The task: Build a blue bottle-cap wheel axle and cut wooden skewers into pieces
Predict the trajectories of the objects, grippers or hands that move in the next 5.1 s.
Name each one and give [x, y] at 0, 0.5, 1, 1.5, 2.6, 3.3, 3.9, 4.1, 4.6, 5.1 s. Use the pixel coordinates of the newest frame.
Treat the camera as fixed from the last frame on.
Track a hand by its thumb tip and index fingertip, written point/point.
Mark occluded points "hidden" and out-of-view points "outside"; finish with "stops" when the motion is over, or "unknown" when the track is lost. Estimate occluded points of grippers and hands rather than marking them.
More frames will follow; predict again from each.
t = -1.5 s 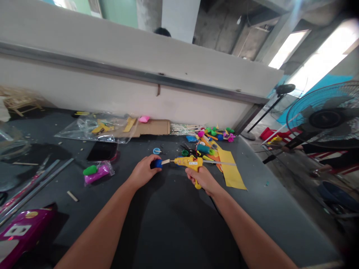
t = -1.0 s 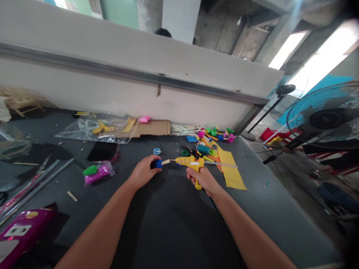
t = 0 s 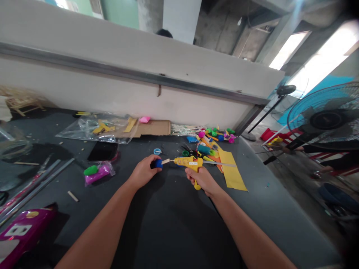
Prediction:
yellow hot glue gun: [191, 163] [193, 163] [190, 163] [191, 163] [188, 165] [237, 157] [244, 172] stops
blue bottle cap: [177, 165] [177, 165] [177, 165] [177, 165] [177, 165] [177, 165] [177, 165] [177, 165] [183, 162] [177, 160]
right hand: [186, 169]/[189, 177] [187, 167]/[190, 177] [185, 168]/[189, 177] [185, 168]/[189, 177] [183, 170]/[186, 180] [239, 159]/[233, 156] [244, 173]/[245, 180] [247, 175]/[251, 182] [179, 168]/[182, 158] [177, 167]/[175, 158]

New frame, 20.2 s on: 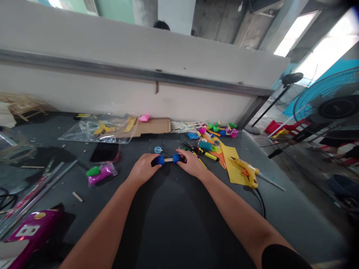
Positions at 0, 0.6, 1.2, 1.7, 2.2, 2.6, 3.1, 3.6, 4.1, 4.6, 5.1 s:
left hand: [160, 165]/[160, 155] [160, 154]/[160, 158] [161, 163]/[160, 153] stops
right hand: [179, 163]/[176, 151] [177, 152]/[175, 151] [177, 162]/[175, 151] [183, 158]/[182, 145] [175, 162]/[171, 154] stops

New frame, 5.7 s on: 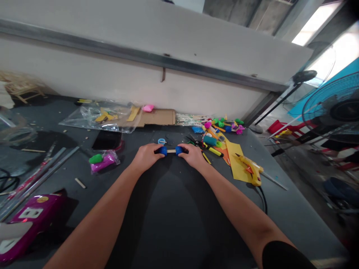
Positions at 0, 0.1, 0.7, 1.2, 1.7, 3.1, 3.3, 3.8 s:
left hand: [163, 154]/[164, 146] [163, 154]/[164, 146] [163, 156]/[164, 145] [162, 156]/[163, 141] [162, 156]/[163, 143] [150, 143]/[149, 151] [150, 144]/[150, 149] [166, 155]/[163, 142]
right hand: [179, 154]/[177, 146] [179, 154]/[177, 146] [179, 155]/[178, 144] [180, 156]/[178, 143] [180, 157]/[178, 143] [199, 136]/[195, 139] [222, 144]/[220, 140] [258, 175]/[261, 180]

